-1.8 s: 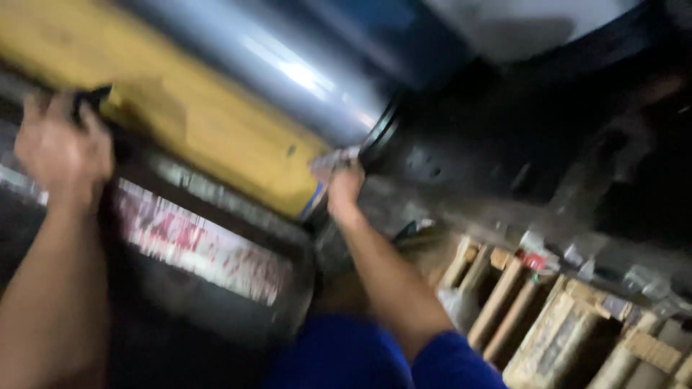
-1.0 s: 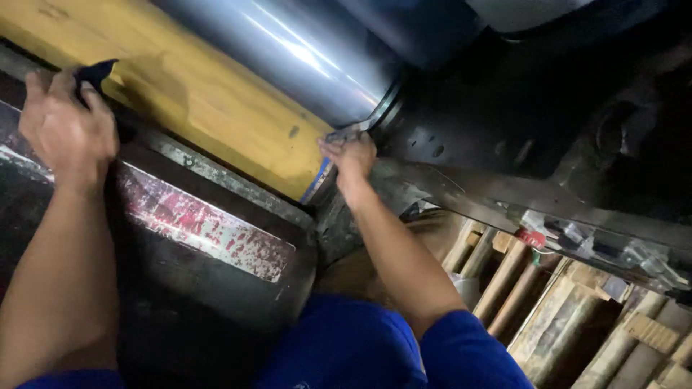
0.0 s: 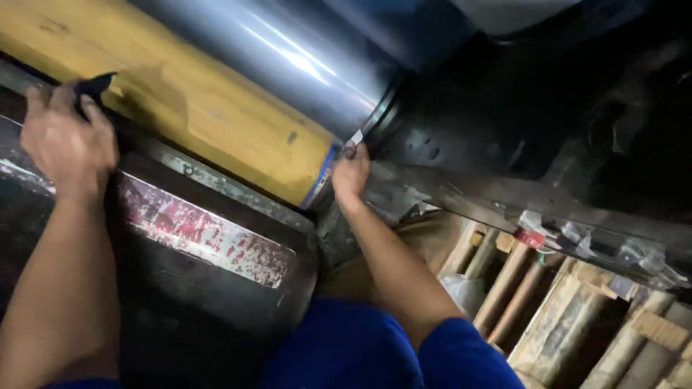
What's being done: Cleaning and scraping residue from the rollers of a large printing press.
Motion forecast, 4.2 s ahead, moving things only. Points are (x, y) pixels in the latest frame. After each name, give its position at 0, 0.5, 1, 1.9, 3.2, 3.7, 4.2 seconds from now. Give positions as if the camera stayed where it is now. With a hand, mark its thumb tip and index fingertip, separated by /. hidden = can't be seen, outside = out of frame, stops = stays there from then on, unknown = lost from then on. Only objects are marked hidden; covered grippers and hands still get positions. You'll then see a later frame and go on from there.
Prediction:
black cloth rag: (93, 88) (86, 88) (83, 91) (92, 97) (72, 92) (322, 52) hidden
small metal scraper blade: (354, 142) (358, 132) (357, 133) (338, 164) (366, 184) (471, 296) (486, 318)
left hand: (77, 114)/(67, 100) (83, 116)/(71, 105) (85, 134)/(78, 120) (82, 116)/(73, 100) (69, 108)/(62, 93) (317, 102)/(321, 76) (313, 174)/(317, 168)
right hand: (348, 150)/(348, 146) (350, 143)/(348, 143) (354, 125)/(351, 126) (340, 165)/(337, 169) (368, 178)/(363, 183) (475, 290)/(462, 291) (487, 319)/(475, 318)

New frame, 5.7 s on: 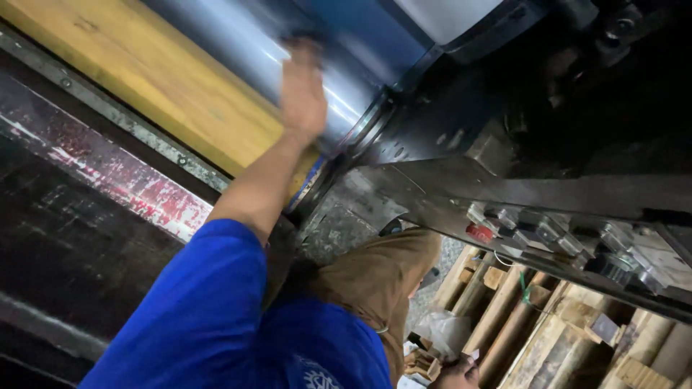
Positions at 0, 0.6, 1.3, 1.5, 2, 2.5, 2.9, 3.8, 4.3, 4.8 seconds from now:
black cloth rag: (302, 43) (361, 112) (274, 25) (274, 26) (274, 25) (274, 25) (272, 26) (273, 25) (273, 30) (273, 34)
small metal scraper blade: (471, 359) (472, 366) (341, 161) (344, 146) stops
left hand: (322, 85)/(315, 59) (346, 129)/(362, 107) (302, 59)/(254, 4) (301, 63)/(256, 6) (300, 60)/(252, 5) stops
right hand: (473, 356)/(458, 353) (475, 357)/(465, 352) (340, 172)/(337, 175) (336, 145)/(335, 152) (336, 151)/(342, 155) (334, 151)/(342, 150) stops

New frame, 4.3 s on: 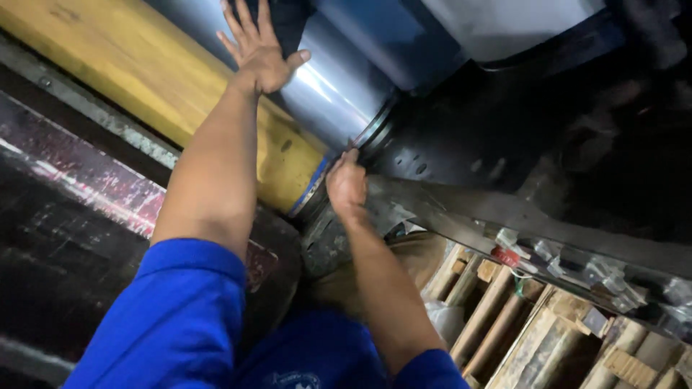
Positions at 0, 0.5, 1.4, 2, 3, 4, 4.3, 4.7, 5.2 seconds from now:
black cloth rag: (283, 19) (283, 24) (280, 19) (283, 22) (283, 19) (288, 23) (324, 49) (351, 98) (308, 97)
small metal scraper blade: (350, 147) (350, 151) (356, 145) (355, 143) (357, 140) (344, 141) (365, 228) (427, 280) (431, 293)
left hand: (311, 58)/outside (310, 58)/outside (309, 59)/outside (309, 60)/outside (311, 62)/outside (312, 59)/outside (325, 83)/(328, 47) (346, 131)/(358, 96) (284, 132)/(301, 92)
right hand: (340, 158)/(348, 153) (341, 155)/(350, 154) (348, 148)/(349, 152) (348, 142)/(347, 148) (347, 144)/(344, 149) (343, 146)/(335, 156) (361, 236)/(358, 239) (421, 286)/(412, 286) (425, 298)/(421, 289)

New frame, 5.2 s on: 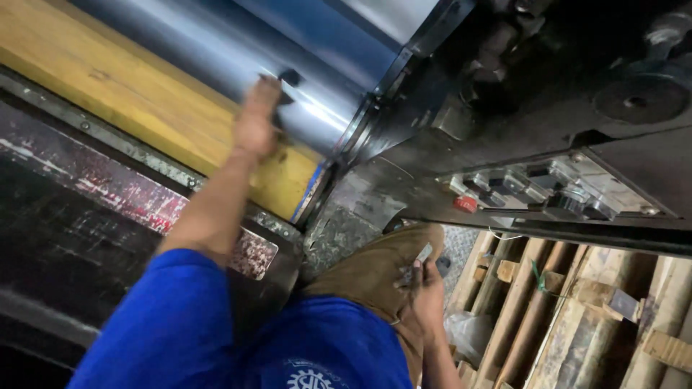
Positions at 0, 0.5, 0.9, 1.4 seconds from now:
black cloth rag: (283, 91) (105, 77) (117, 81) (101, 82)
small metal scraper blade: (423, 256) (330, 169) (323, 176) (335, 190)
left hand: (270, 123)/(275, 87) (102, 94)/(93, 99) (106, 98)/(93, 98) (98, 99)/(96, 89)
right hand: (417, 260)/(414, 254) (332, 178)/(334, 184) (322, 185)/(322, 187) (337, 197)/(340, 198)

